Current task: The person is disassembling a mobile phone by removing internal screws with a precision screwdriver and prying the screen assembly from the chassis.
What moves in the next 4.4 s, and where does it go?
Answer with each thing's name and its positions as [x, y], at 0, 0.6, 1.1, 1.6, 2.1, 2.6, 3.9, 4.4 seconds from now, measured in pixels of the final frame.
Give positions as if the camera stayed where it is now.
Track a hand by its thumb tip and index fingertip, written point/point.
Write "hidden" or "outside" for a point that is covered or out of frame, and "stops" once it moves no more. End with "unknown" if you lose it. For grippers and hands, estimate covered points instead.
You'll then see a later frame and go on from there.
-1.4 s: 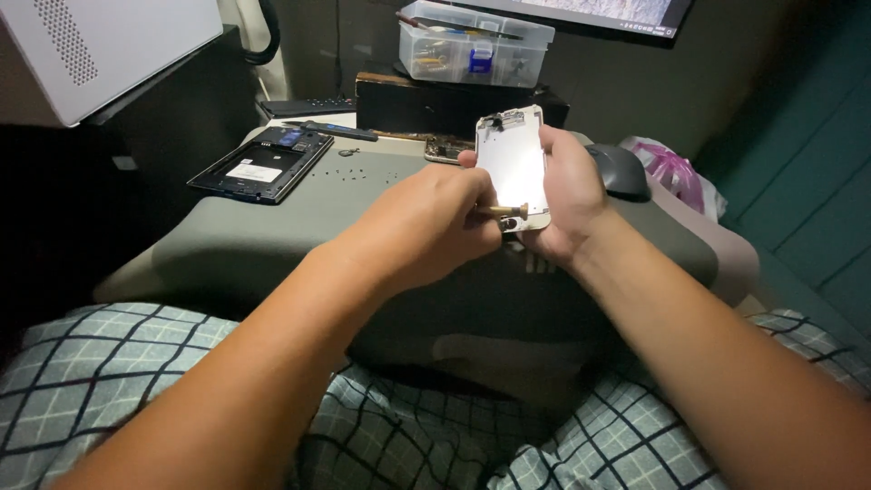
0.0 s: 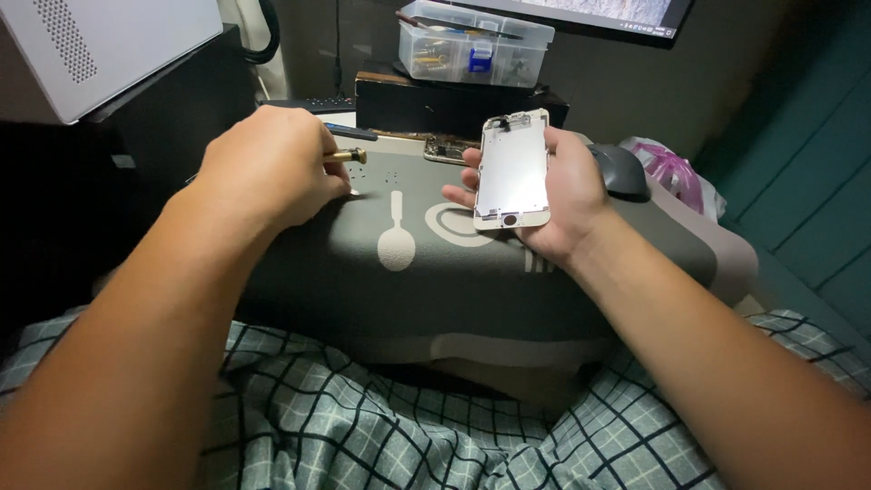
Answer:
white phone screen assembly: [513, 169] [489, 182] [494, 182] [500, 183] [508, 165] [502, 157] [515, 172] [525, 179]
gold precision screwdriver: [340, 157] [431, 126] [422, 116] [412, 103] [438, 122] [444, 143] [447, 106] [519, 146]
silver metal screen backplate: [513, 169] [486, 181] [491, 180] [495, 183] [502, 162] [492, 153] [458, 74] [507, 116]
left hand: [334, 178]/[328, 185] [453, 135]/[461, 98] [453, 124]/[452, 111] [453, 118]/[436, 121] [504, 152]/[442, 170] [519, 191]/[459, 202] [426, 163]/[430, 149] [496, 183]/[493, 165]
right hand: [531, 128]/[478, 134] [491, 119]/[431, 135] [491, 115]/[430, 154] [485, 115]/[429, 152] [512, 106]/[484, 129] [508, 105]/[493, 122] [522, 126]/[478, 143] [516, 112]/[507, 141]

